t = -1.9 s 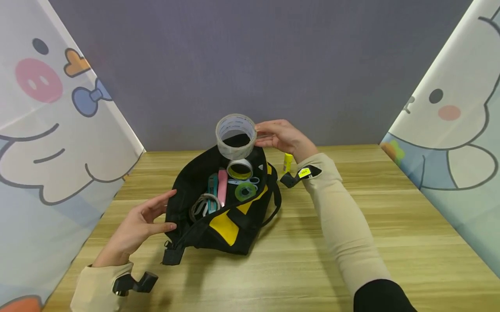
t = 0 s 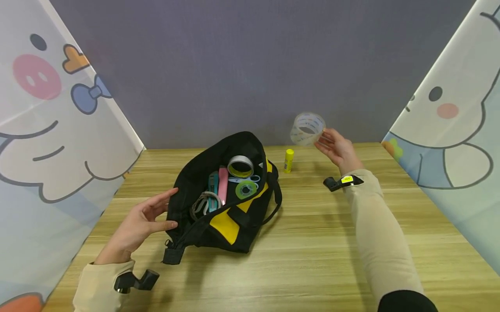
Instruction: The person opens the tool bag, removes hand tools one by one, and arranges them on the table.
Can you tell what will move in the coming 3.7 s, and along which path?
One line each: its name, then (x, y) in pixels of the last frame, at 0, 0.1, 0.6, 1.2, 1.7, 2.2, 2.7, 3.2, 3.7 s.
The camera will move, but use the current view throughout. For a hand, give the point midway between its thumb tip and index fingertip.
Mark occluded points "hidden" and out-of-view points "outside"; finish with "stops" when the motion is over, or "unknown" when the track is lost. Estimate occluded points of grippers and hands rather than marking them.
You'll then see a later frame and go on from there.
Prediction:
wide clear tape roll: (307, 129) (308, 132) (309, 146) (307, 158) (308, 162) (309, 162) (308, 163) (308, 163) hidden
right hand: (326, 128) (326, 131) (324, 145) (322, 156) (322, 159) (323, 161) (326, 153) (297, 133) (256, 131)

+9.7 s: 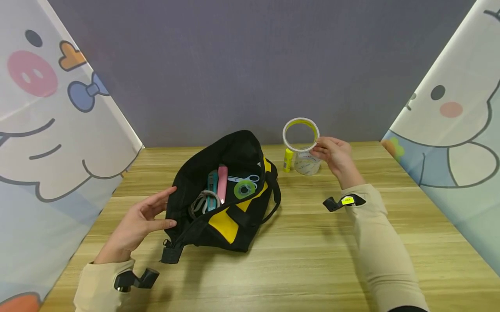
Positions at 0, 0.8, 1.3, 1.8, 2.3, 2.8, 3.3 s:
white tape roll with yellow core: (301, 135) (332, 138) (340, 148) (337, 160) (335, 165) stops
right hand: (319, 139) (345, 147) (352, 157) (352, 165) (350, 170) (351, 167) (322, 144)

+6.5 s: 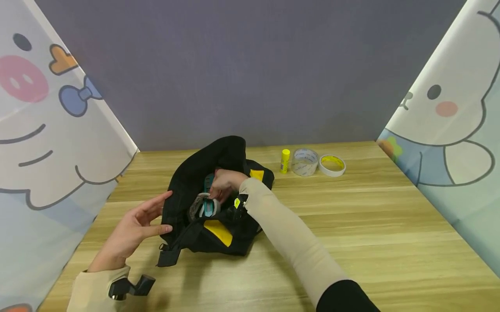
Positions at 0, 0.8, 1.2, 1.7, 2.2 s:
white tape roll with red-patterned core: (204, 206) (211, 196) (210, 190) (219, 181) (239, 166)
right hand: (206, 200) (214, 184) (212, 176) (224, 168) (249, 154)

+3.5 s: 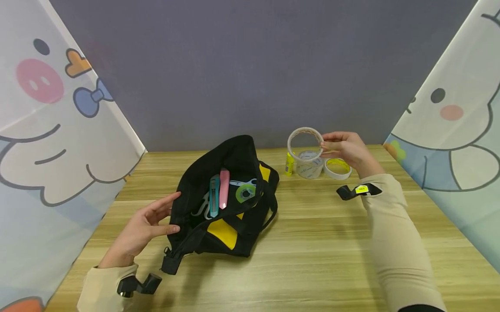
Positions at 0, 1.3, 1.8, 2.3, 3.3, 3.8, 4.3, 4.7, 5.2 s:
white tape roll with red-patterned core: (305, 145) hidden hidden (364, 169) stops

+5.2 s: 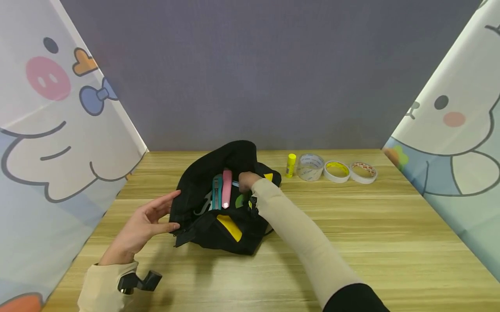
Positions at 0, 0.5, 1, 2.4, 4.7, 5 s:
small green tape roll: (243, 200) (237, 199) (226, 184) (302, 152) hidden hidden
right hand: (243, 193) (237, 191) (230, 177) (315, 150) unknown

